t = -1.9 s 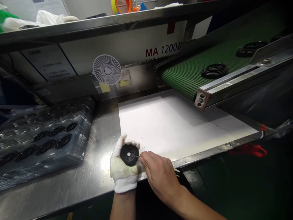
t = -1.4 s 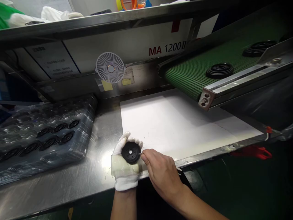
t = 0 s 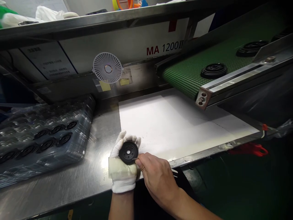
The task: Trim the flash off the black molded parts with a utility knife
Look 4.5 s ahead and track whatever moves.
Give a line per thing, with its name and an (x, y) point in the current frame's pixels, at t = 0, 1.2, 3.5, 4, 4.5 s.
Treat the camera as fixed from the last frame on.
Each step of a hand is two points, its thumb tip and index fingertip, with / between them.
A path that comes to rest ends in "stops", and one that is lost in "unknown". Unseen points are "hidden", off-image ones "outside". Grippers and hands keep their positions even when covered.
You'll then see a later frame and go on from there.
black round molded part: (129, 153) (128, 154) (110, 129) stops
black round molded part: (214, 71) (214, 71) (264, 59) (182, 96) (128, 121)
slim utility knife: (156, 166) (156, 166) hidden hidden (188, 131)
left hand: (123, 140)/(122, 133) (121, 144)/(125, 133) (259, 59)/(246, 52) (202, 79)/(197, 69) (126, 115)/(131, 113)

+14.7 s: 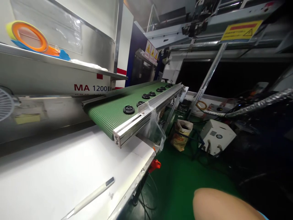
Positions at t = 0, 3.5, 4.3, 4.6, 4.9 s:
slim utility knife: (89, 199) (89, 199) outside outside outside

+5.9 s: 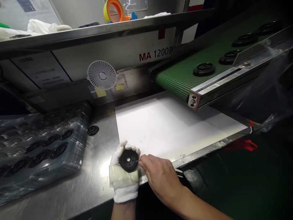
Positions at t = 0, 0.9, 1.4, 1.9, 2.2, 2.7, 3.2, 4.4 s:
slim utility knife: (160, 167) (157, 168) (155, 171) (155, 172) (158, 172) (158, 171) (158, 172) (162, 167)
right hand: (141, 163)/(143, 168) (139, 163)/(141, 169) (138, 166)/(140, 173) (139, 167)/(140, 175) (141, 166)/(142, 173) (141, 165)/(142, 173) (141, 166)/(142, 174) (143, 163)/(148, 172)

